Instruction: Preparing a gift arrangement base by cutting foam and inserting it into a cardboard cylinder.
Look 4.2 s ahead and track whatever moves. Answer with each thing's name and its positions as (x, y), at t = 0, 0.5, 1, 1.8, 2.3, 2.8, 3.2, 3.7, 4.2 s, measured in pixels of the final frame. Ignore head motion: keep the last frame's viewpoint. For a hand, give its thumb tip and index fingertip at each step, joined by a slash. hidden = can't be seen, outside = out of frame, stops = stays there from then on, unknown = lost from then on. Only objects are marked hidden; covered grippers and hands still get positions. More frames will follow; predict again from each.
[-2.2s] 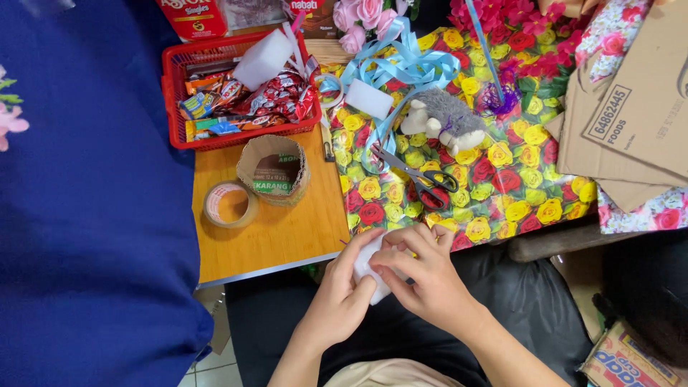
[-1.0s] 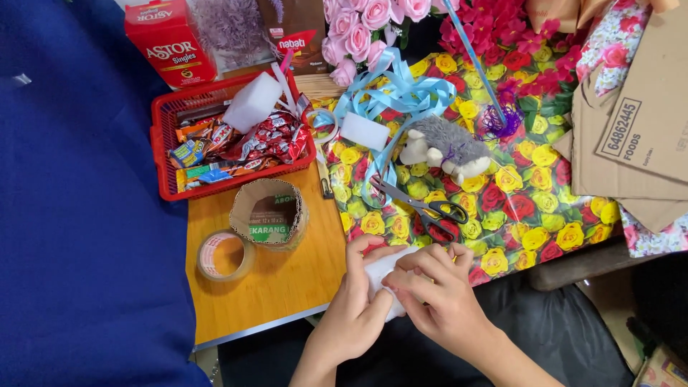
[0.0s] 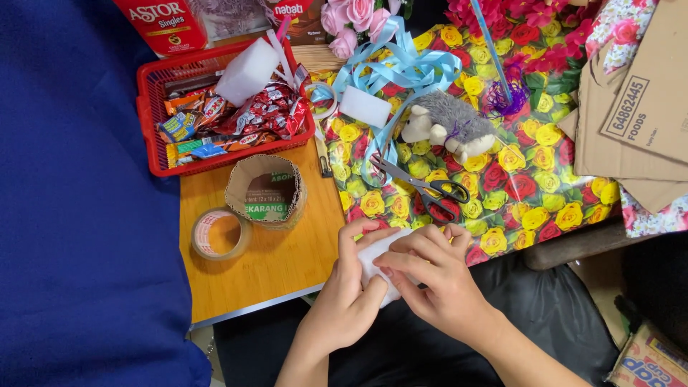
white foam block with tape strips: (382, 264) (382, 266) (382, 265) (385, 267) (394, 237) (378, 236) (377, 237) (386, 240) (387, 242)
left hand: (380, 276)/(379, 228) (375, 280)/(380, 230) (377, 275)/(377, 228) (380, 280)/(381, 230) (387, 283)/(387, 218) (383, 291)/(380, 249) (388, 291)/(386, 256) (388, 293)/(392, 257) (387, 298)/(390, 260)
right hand: (385, 266)/(380, 267) (387, 267)/(378, 269) (381, 267)/(374, 265) (386, 272)/(381, 277) (409, 269)/(403, 272) (398, 285)/(394, 284) (402, 284)/(396, 284) (395, 285)/(398, 286) (396, 285)/(395, 286)

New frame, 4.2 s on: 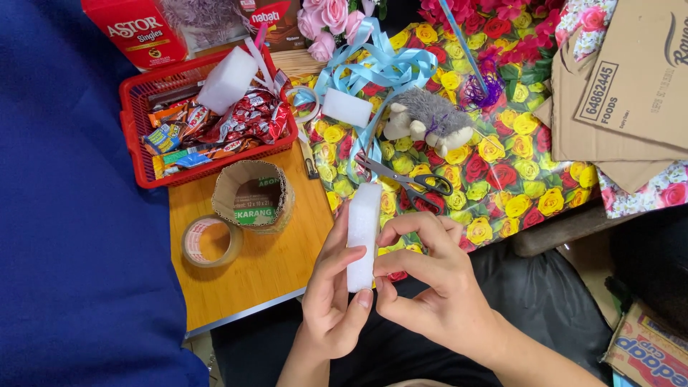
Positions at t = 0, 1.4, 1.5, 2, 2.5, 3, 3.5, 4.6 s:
white foam block with tape strips: (363, 236) (384, 250) (385, 253) (390, 267) (370, 254) (377, 264) (369, 263) (369, 274)
left hand: (365, 290)/(366, 253) (366, 240)/(378, 214) (373, 240)/(383, 220) (370, 245)/(386, 222) (354, 267)/(368, 212) (378, 284)/(382, 221) (361, 277)/(375, 222) (365, 303)/(365, 227)
right hand: (374, 277)/(373, 278) (392, 246)/(382, 224) (390, 251)/(384, 229) (398, 264)/(391, 241) (402, 244)/(406, 242) (391, 248)/(395, 241) (396, 242)/(389, 235) (389, 250)/(388, 250)

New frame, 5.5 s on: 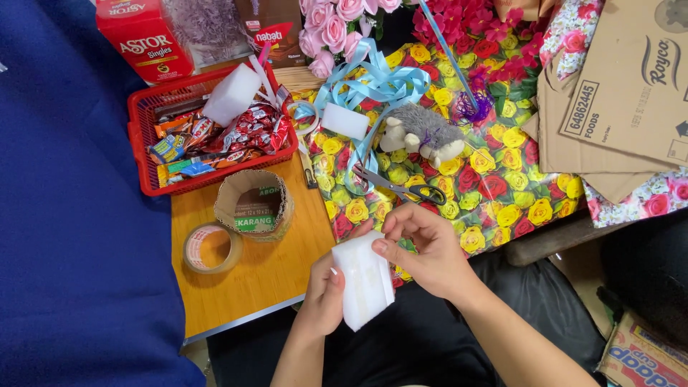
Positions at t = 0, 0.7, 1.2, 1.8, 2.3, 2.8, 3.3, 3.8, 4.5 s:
white foam block with tape strips: (363, 281) (380, 215) (352, 250) (339, 248) (340, 252) (340, 253) (338, 255) (324, 256) (321, 258)
left hand: (338, 272)/(375, 232) (314, 251)/(307, 264) (317, 272)/(346, 218) (333, 248)/(333, 228) (334, 251)/(333, 233) (334, 253)/(332, 233) (331, 255)/(330, 235) (321, 268)/(314, 246) (335, 264)/(320, 247)
right hand: (377, 244)/(385, 236) (403, 219)/(410, 192) (373, 249)/(380, 219) (348, 273)/(346, 268) (352, 276)/(353, 273) (352, 278)/(351, 276) (350, 282)/(345, 271) (345, 288)/(345, 281) (347, 275)/(344, 277)

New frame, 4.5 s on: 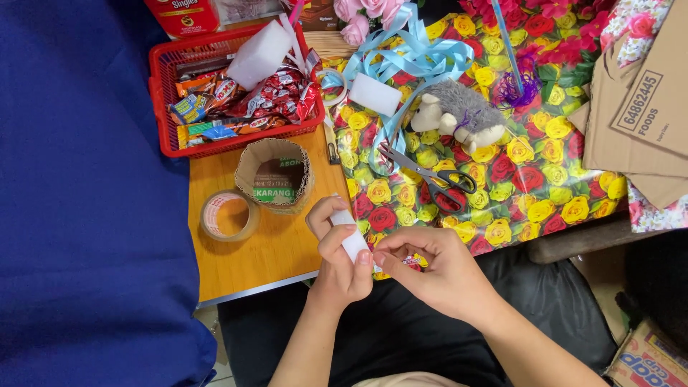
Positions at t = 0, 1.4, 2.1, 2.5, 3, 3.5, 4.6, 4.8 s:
white foam block with tape strips: (350, 239) (350, 241) (351, 235) (361, 239) (342, 228) (338, 225) (334, 228) (333, 231)
thin white tape backing strip: hidden hidden hidden (375, 267) (378, 249) (383, 248) (395, 211) hidden
left hand: (365, 247)/(352, 228) (369, 258)/(350, 242) (335, 245)/(334, 221) (357, 253)/(368, 214) (310, 224)/(338, 204) (299, 216)/(328, 192) (288, 226)/(320, 202) (294, 225)/(316, 201)
right hand: (376, 259)/(372, 261) (372, 259)/(363, 268) (389, 242)/(387, 257) (370, 273)/(385, 275) (394, 252)/(391, 263) (404, 250)/(398, 257) (403, 210)/(389, 209) (393, 206)/(381, 203)

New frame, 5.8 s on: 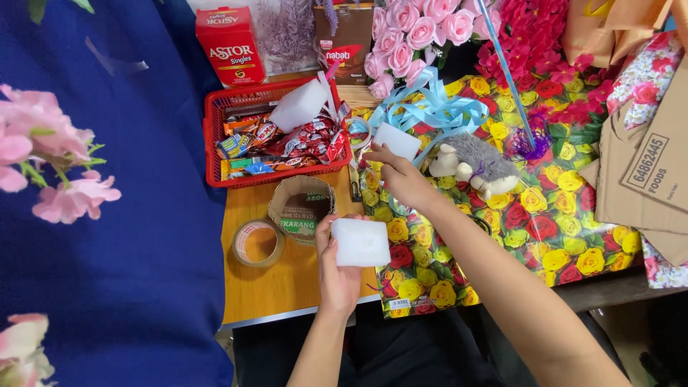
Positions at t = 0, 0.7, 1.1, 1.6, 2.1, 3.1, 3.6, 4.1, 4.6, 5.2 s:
white foam block with tape strips: (360, 242) (389, 255) (444, 227) (443, 235) (450, 239) (438, 243) (440, 243) (439, 241) (448, 242) (484, 238)
cardboard cylinder with green print: (302, 209) (302, 209) (302, 209) (302, 209) (302, 209) (302, 209) (302, 209) (302, 209) (308, 205) (401, 247)
left hand: (333, 239)/(336, 219) (355, 241)/(344, 242) (370, 233)/(371, 234) (363, 238)/(369, 223) (365, 235)/(381, 246) (372, 237)/(380, 228) (377, 238)/(384, 241) (377, 236)/(383, 262) (330, 239)/(309, 232) (399, 291)/(370, 240)
right hand: (388, 169)/(361, 154) (383, 300)/(400, 228) (438, 248)/(458, 217) (437, 255)/(456, 225) (442, 262)/(464, 232) (431, 265)/(452, 232) (431, 266)/(454, 232) (431, 264)/(452, 229) (439, 264)/(462, 228) (460, 270)/(486, 213)

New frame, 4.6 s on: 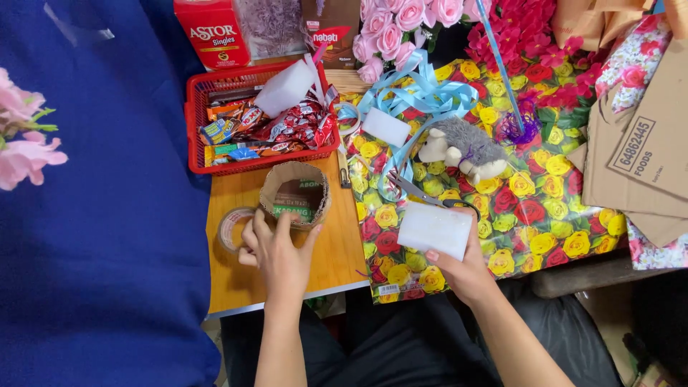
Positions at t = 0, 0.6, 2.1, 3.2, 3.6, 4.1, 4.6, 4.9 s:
white foam block with tape strips: (435, 230) (470, 224) (522, 190) (472, 195) (411, 239) (403, 251) (407, 248) (406, 245)
cardboard cylinder with green print: (295, 195) (388, 235) (384, 252) (410, 255) (403, 260) (403, 264) stops
left hand: (317, 229)/(295, 221) (387, 279)/(357, 229) (399, 274)/(352, 225) (380, 258)/(392, 215) (373, 242)/(374, 220) (375, 243)/(384, 221) (375, 251)/(380, 227) (378, 258)/(387, 227)
right hand: (427, 252)/(450, 216) (446, 256)/(473, 199) (542, 217)/(501, 167) (457, 196)/(483, 180) (398, 266)/(405, 209) (412, 262)/(409, 238) (413, 259)/(423, 235) (408, 256)/(405, 221)

